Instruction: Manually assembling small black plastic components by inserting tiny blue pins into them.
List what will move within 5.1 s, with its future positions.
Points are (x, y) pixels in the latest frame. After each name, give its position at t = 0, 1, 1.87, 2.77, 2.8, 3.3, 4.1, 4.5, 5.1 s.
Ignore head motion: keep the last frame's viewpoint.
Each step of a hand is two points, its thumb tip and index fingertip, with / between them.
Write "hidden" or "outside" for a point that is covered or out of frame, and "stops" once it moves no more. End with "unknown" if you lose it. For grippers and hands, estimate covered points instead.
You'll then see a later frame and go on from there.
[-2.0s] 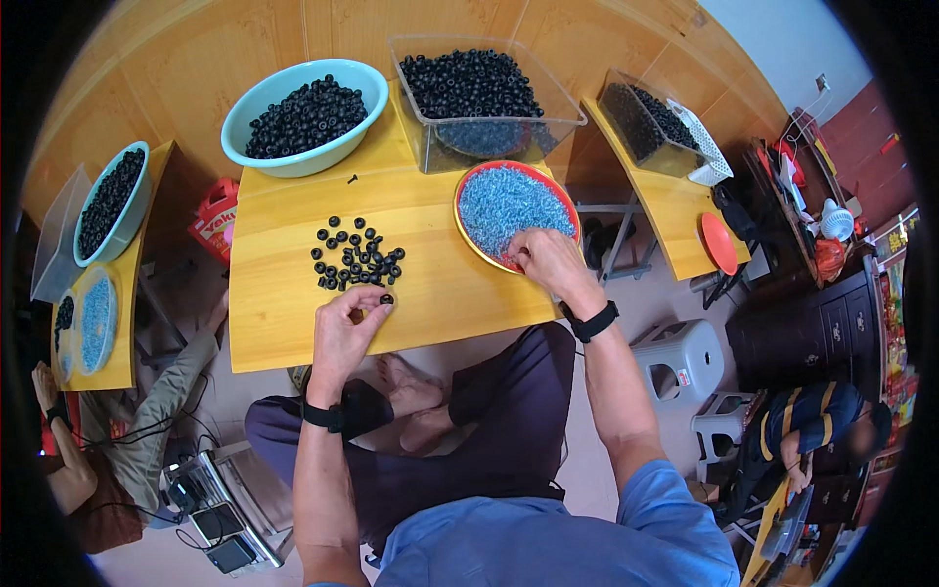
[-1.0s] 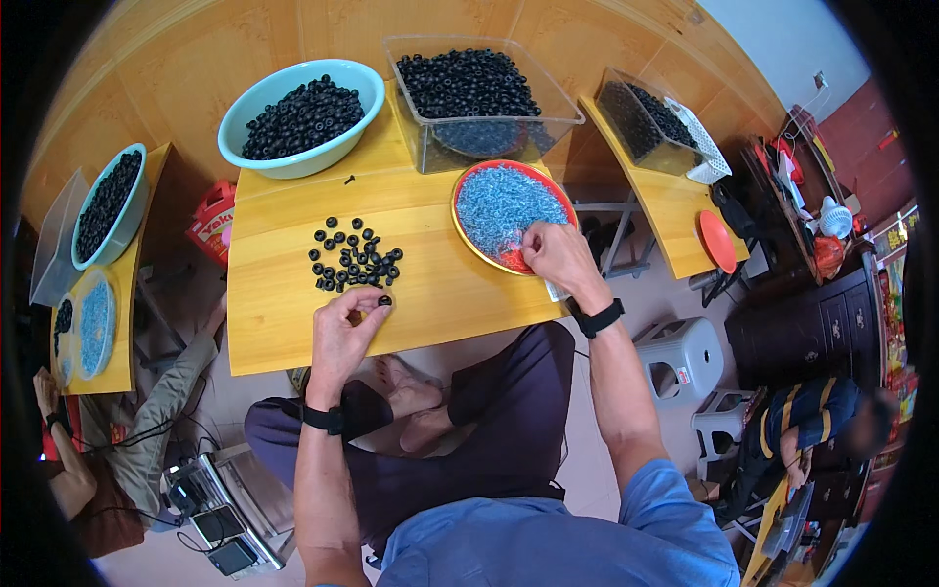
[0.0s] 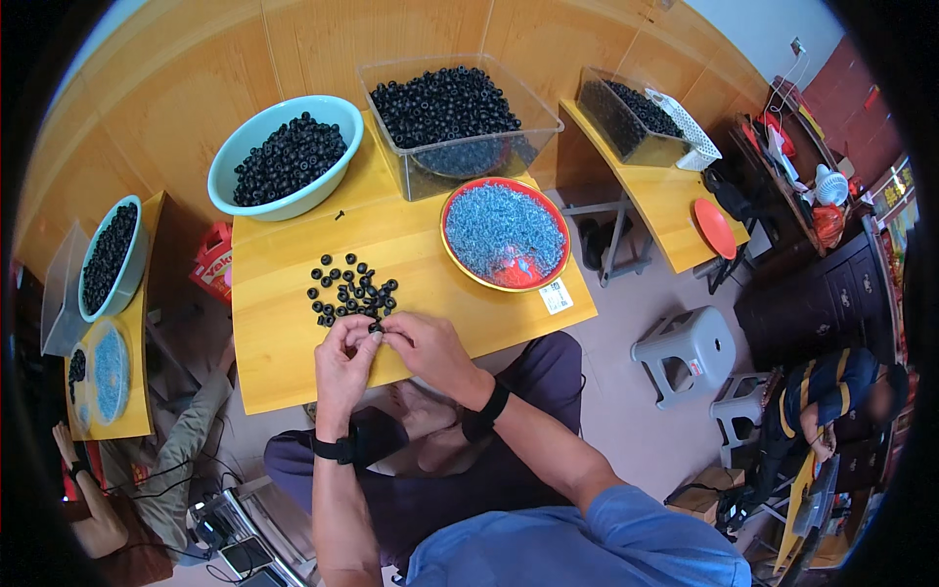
right hand: (388, 335)/(389, 326) (392, 328)/(396, 325) (394, 332)/(396, 326) (403, 316)/(403, 309) (403, 317)/(404, 309) (401, 324)/(396, 311) (401, 327)/(400, 317) (401, 333)/(395, 324) (398, 327)/(391, 319)

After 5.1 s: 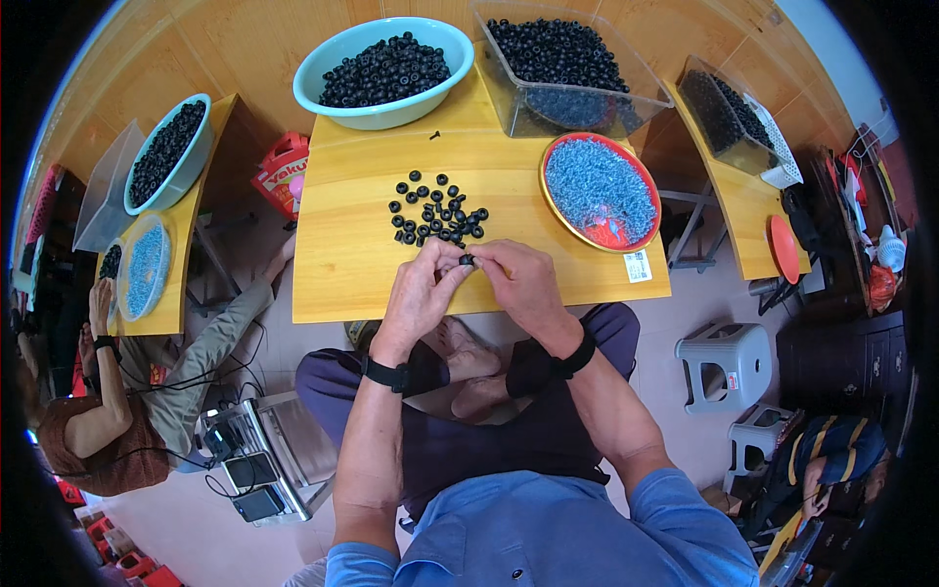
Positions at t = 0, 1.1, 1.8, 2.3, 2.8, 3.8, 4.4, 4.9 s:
black plastic ring: hidden hidden hidden hidden hidden hidden (478, 233) (455, 255)
left hand: (466, 267)/(457, 258) (465, 266)/(456, 250) (470, 274)/(463, 252) (464, 266)/(458, 245) (464, 275)/(458, 259) (432, 239)/(435, 237) (444, 249)/(446, 244) (452, 258)/(452, 246)
right hand: (481, 258)/(475, 250) (478, 252)/(471, 241) (471, 266)/(474, 258) (468, 260)/(470, 257) (467, 270)/(469, 267) (494, 150)/(491, 136) (486, 238)/(491, 229) (467, 261)/(465, 248)

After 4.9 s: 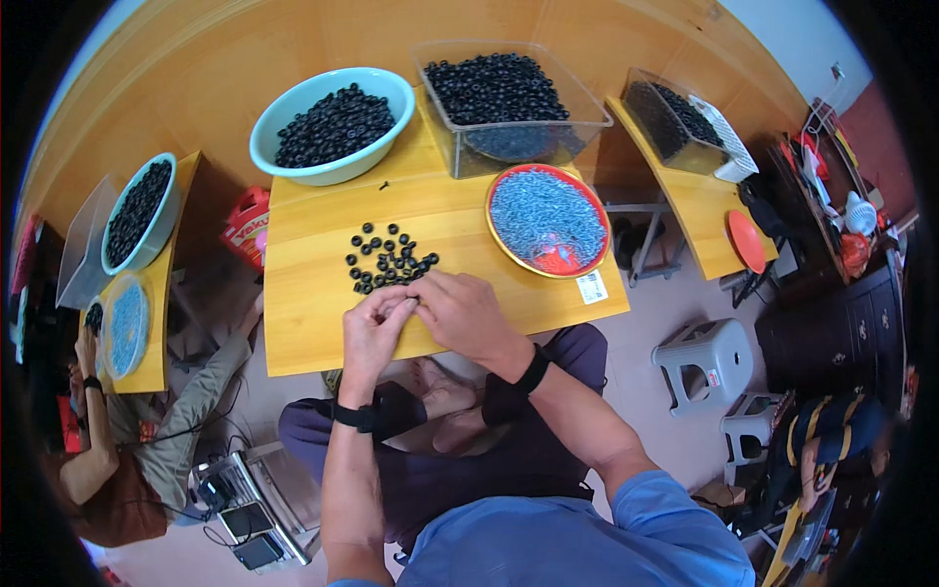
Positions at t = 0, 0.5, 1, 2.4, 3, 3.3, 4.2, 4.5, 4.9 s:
black plastic ring: (412, 299) (411, 298) (413, 299) (419, 303) (421, 306) (420, 303) (402, 287) stops
left hand: (411, 302)/(410, 291) (412, 306)/(408, 294) (413, 307)/(409, 295) (419, 307)/(414, 296) (422, 313)/(417, 299) (421, 311)/(416, 297) (405, 296)/(398, 282) (394, 289)/(388, 275) (400, 293)/(395, 279)
right hand: (423, 305)/(420, 293) (534, 247)/(533, 247) (555, 255)/(555, 256) (438, 301)/(436, 288) (441, 287)/(443, 284) (440, 288)/(443, 285) (436, 285)/(438, 281) (425, 292)/(423, 288) (433, 296)/(431, 292)

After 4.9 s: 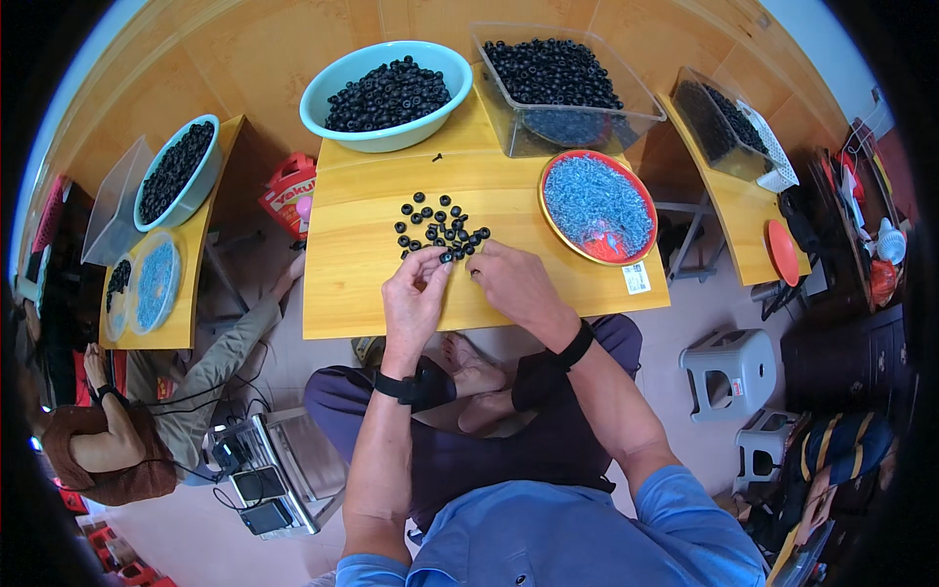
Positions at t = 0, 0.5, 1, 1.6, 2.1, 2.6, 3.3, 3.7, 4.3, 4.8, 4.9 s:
black plastic ring: (446, 258) (463, 270) (466, 270) (466, 271) (465, 274) (469, 272) (469, 272) (469, 273) (460, 267) (467, 270) (468, 270)
left hand: (447, 265)/(443, 250) (461, 277)/(459, 263) (465, 279)/(462, 265) (466, 280)/(461, 264) (468, 280)/(463, 265) (467, 279)/(464, 264) (468, 278)/(463, 268) (468, 279)/(464, 269) (465, 272)/(460, 270) (469, 276)/(460, 261) (471, 278)/(461, 261)

